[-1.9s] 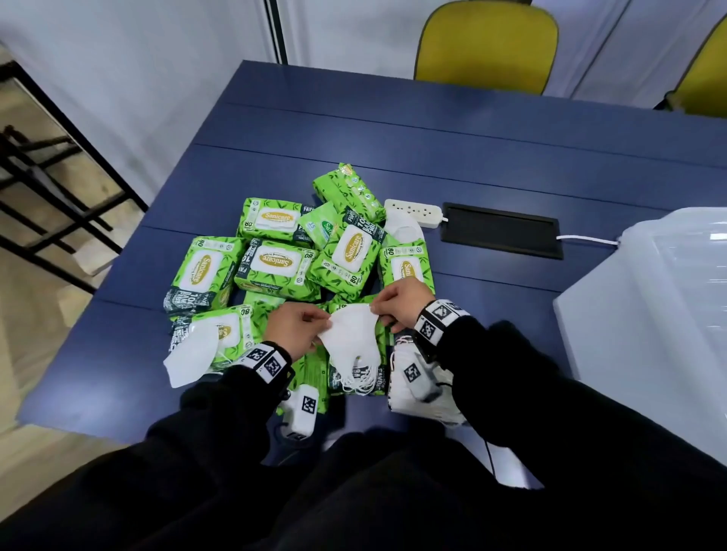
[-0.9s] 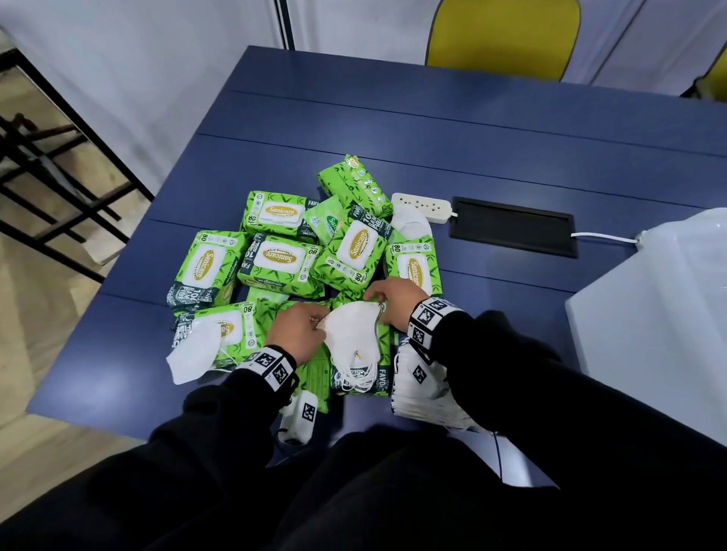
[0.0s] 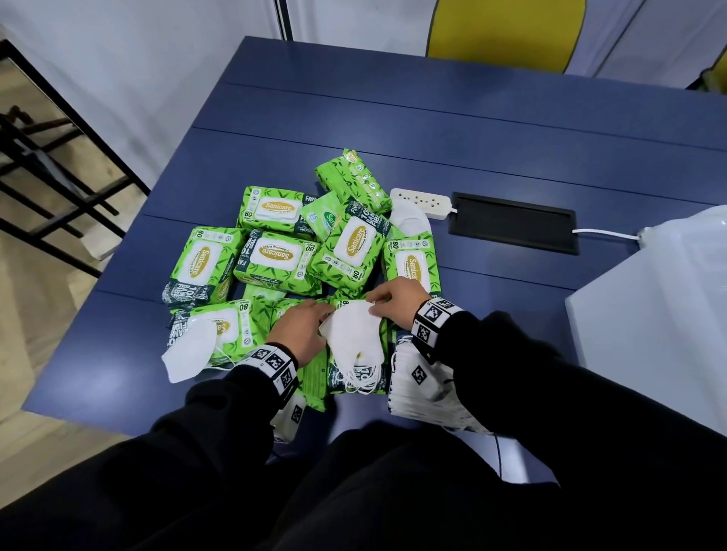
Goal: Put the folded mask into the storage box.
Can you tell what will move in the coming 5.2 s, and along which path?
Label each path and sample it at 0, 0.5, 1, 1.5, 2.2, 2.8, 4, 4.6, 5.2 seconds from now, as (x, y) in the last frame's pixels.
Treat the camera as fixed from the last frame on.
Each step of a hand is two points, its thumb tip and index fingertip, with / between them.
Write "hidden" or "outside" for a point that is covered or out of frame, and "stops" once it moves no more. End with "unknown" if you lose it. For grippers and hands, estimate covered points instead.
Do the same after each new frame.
white folded mask: (409, 217) (409, 217) (409, 217) (409, 217) (409, 217) (409, 217) (417, 225) (309, 324) (256, 343)
white folded mask: (189, 351) (189, 351) (189, 351) (189, 351) (189, 351) (189, 351) (189, 351) (195, 347) (173, 320)
left hand: (318, 335)/(332, 308) (326, 327)/(339, 321) (324, 313)/(335, 297) (328, 312)/(343, 299) (332, 309)/(348, 302) (319, 282)/(319, 254) (262, 275)/(267, 265) (181, 357)/(174, 338) (168, 325)/(156, 306)
right hand: (374, 308)/(369, 299) (374, 319)/(369, 306) (371, 310)/(367, 302) (370, 304)/(367, 301) (363, 302)/(362, 306) (437, 223)/(437, 224) (426, 229)/(437, 224) (312, 310)/(313, 305) (253, 343)/(263, 328)

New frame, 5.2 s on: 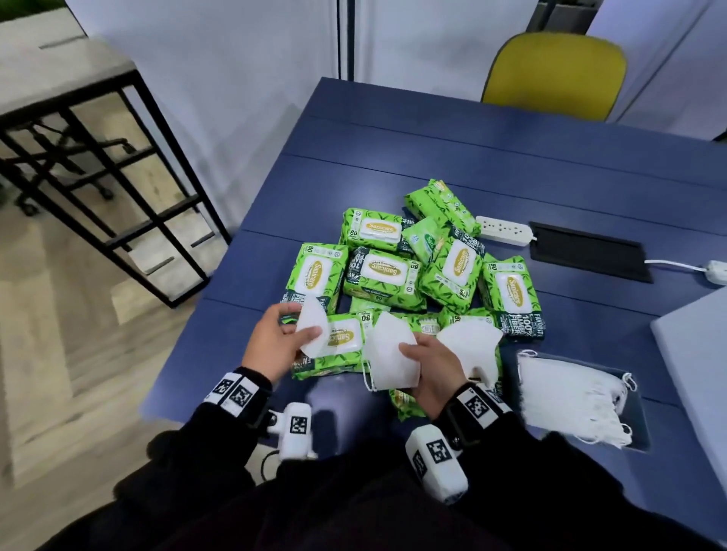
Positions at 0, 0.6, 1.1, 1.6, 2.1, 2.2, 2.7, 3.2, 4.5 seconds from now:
white folded mask: (392, 351) (388, 332) (388, 339) (388, 336) (392, 348) (393, 349) (390, 354) (387, 352) (400, 336)
white folded mask: (312, 326) (342, 325) (359, 342) (366, 341) (384, 348) (384, 349) (383, 354) (383, 352) (397, 335)
left hand: (318, 330)/(303, 312) (338, 321)/(339, 319) (367, 320)/(366, 314) (366, 320)/(369, 315) (384, 326)/(374, 311) (383, 326)/(373, 305) (379, 333)/(372, 322) (376, 330)/(367, 323) (406, 313)/(410, 310)
right hand: (399, 349)/(399, 337) (393, 332)/(383, 314) (400, 336)/(390, 315) (404, 333)/(398, 327) (407, 329)/(400, 330) (410, 330)/(400, 331) (410, 323)/(408, 336) (398, 344)/(396, 333) (434, 324)/(413, 320)

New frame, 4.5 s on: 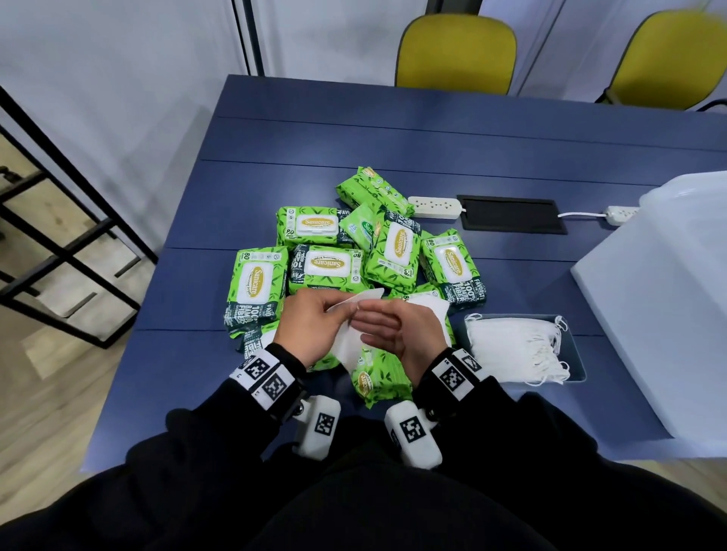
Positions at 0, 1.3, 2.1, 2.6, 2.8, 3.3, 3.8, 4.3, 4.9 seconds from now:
stack of white folded masks: (432, 312) (432, 312) (432, 312) (432, 312) (432, 312) (423, 324) (426, 330) (438, 316) (453, 311)
white folded mask: (351, 325) (350, 336) (399, 341) (429, 324) (426, 324) (424, 324) hidden hidden hidden
white folded mask: (349, 325) (350, 336) (399, 341) (429, 324) (426, 324) (424, 324) hidden hidden hidden
left hand: (353, 302)/(357, 297) (347, 330)/(334, 317) (394, 317)/(390, 313) (424, 302)/(421, 300) (424, 300)/(421, 298) (413, 298)/(404, 293) (403, 328)/(410, 301) (423, 310)/(425, 296) (447, 301)/(445, 290)
right hand: (382, 307)/(361, 307) (372, 320)/(371, 324) (421, 363)/(432, 365) (463, 352)/(459, 363) (474, 316)/(475, 320) (435, 296)/(444, 299) (441, 310)/(436, 303) (443, 288)/(436, 280) (450, 273)/(439, 308)

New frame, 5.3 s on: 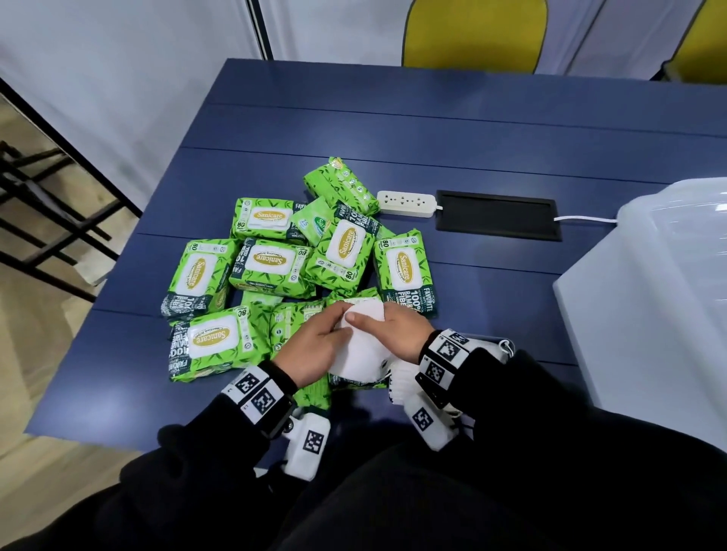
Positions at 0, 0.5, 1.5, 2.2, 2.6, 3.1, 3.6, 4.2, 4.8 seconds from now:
stack of white folded masks: (360, 343) (336, 354) (334, 303) (497, 367) (503, 379) (503, 377) hidden hidden hidden
small tray of white masks: (449, 376) (449, 376) (449, 376) (449, 376) (449, 376) (449, 376) (474, 370) (490, 309) (457, 269)
left hand: (347, 326)/(363, 316) (324, 331)/(342, 313) (324, 297)/(322, 289) (502, 360)/(504, 341) (516, 370)/(501, 361) (497, 361)/(507, 354) (430, 349)/(435, 337) (445, 335)/(444, 323) (421, 298)/(420, 286)
right hand: (347, 308)/(357, 325) (318, 312)/(333, 320) (340, 320)/(332, 311) (526, 368)/(529, 364) (509, 390)/(519, 370) (508, 381)/(515, 368) (528, 360)/(529, 357) (521, 305)/(512, 309) (472, 288)/(479, 277)

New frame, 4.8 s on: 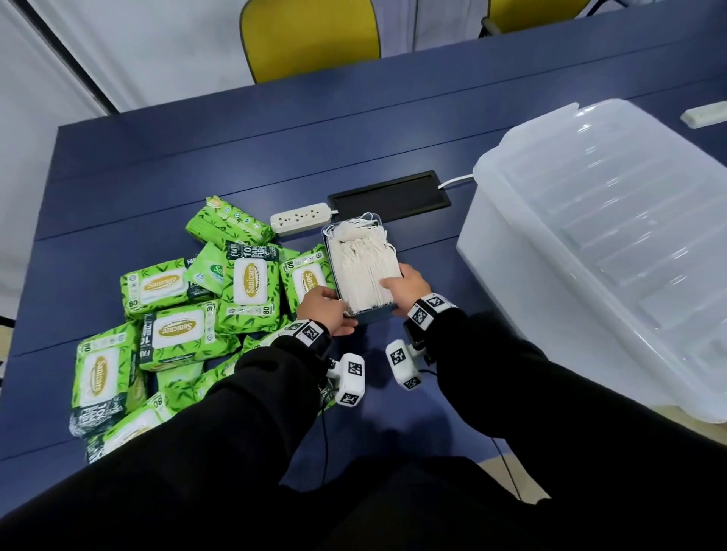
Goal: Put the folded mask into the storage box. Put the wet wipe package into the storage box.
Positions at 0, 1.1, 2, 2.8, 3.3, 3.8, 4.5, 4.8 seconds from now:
large clear storage box: (602, 273) (584, 266) (516, 222) (551, 270) stops
clear plastic box lid: (625, 233) (615, 237) (544, 191) (576, 248) (559, 253) (551, 231) (568, 242) (573, 233)
left hand: (341, 308)/(336, 296) (580, 281)/(572, 291) (456, 218)/(457, 226) (476, 235)/(446, 225) (473, 217)/(431, 159) (471, 214)/(423, 152) (491, 283)/(457, 247) (510, 281)/(498, 269)
right hand: (382, 281)/(386, 268) outside (646, 341)/(667, 277) (550, 145)/(542, 121) (499, 97)/(488, 93) (480, 103)/(479, 113) (639, 195)/(644, 195) (689, 207)/(674, 205)

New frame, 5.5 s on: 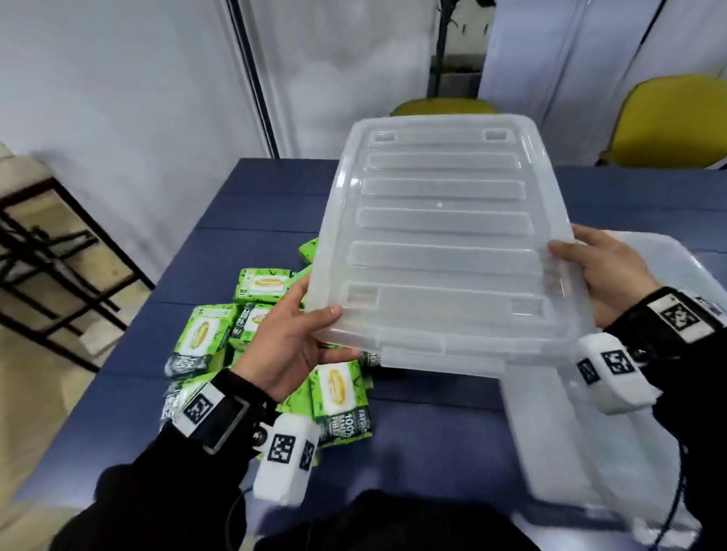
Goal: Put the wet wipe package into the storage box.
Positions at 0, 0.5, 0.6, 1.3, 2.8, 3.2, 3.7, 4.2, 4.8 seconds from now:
clear plastic box lid: (445, 233) (266, 224) (258, 234) (241, 223) (251, 223) stops
green wet wipe package: (331, 310) (331, 310) (331, 310) (327, 306) (316, 300) (328, 307) (456, 329) (585, 297) (559, 300)
left hand: (341, 309)/(339, 275) (190, 233)/(202, 240) (208, 247)/(218, 253) (218, 261)/(218, 267) (278, 321)/(272, 288) (311, 298)/(297, 275) (430, 272)/(448, 291) (603, 403)/(579, 373) (583, 395)/(557, 378)
right hand: (547, 246)/(539, 233) (330, 244)/(327, 251) (311, 250)/(317, 257) (312, 298)/(324, 279) (328, 318)/(313, 274) (334, 296)/(348, 278) (468, 321)/(460, 283) (606, 309)/(590, 276) (586, 322)/(578, 286)

